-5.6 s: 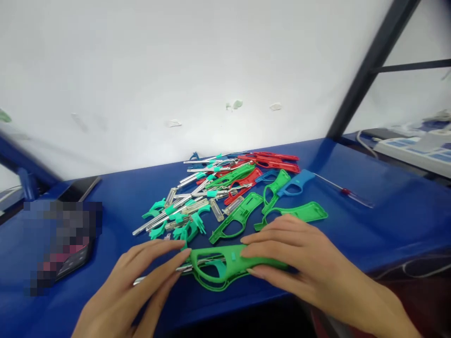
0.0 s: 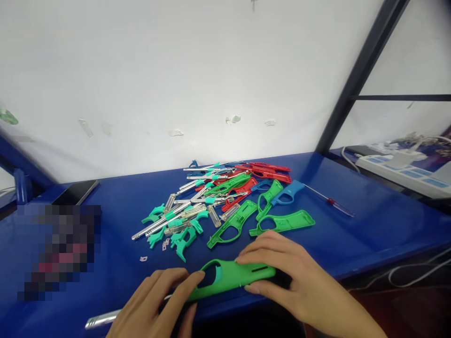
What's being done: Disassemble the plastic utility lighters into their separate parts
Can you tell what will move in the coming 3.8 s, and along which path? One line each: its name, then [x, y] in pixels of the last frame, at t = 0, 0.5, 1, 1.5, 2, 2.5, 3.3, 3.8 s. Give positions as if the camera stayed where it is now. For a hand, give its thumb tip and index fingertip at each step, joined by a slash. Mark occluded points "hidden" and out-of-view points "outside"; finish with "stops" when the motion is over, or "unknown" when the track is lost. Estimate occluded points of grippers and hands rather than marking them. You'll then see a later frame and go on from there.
green lighter body with metal tube: [215, 284] [219, 281] [224, 278] [228, 275] stops
green casing cover with slot: [233, 275] [237, 273] [242, 270] [246, 268] stops
red-handled screwdriver: [330, 202] [330, 202] [330, 201] [332, 200] [336, 196] [401, 213] [341, 231] [339, 234]
tiny screw: hidden hidden hidden hidden hidden [259, 253] [272, 258] [272, 257]
right hand: [244, 290]/[235, 267] [255, 242]/[246, 242] [330, 203]/[331, 201] [331, 201]/[333, 203] [337, 198]/[338, 200] [430, 192]/[406, 206] [363, 212]/[340, 225] [355, 217]/[339, 229]

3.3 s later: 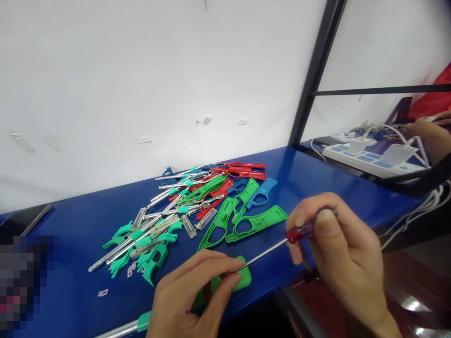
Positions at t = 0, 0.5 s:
right hand: [314, 211]/[297, 226] [306, 218]/[295, 231]

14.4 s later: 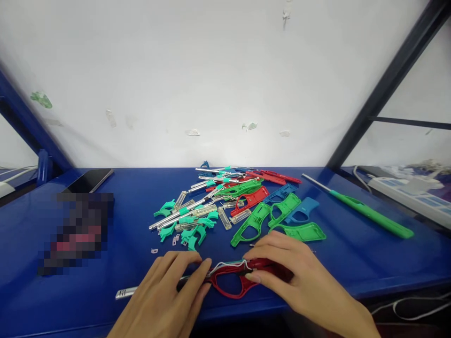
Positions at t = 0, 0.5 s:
left hand: [191, 288]/[214, 272] [204, 276]/[220, 266]
right hand: [246, 274]/[244, 267] [252, 271]/[252, 274]

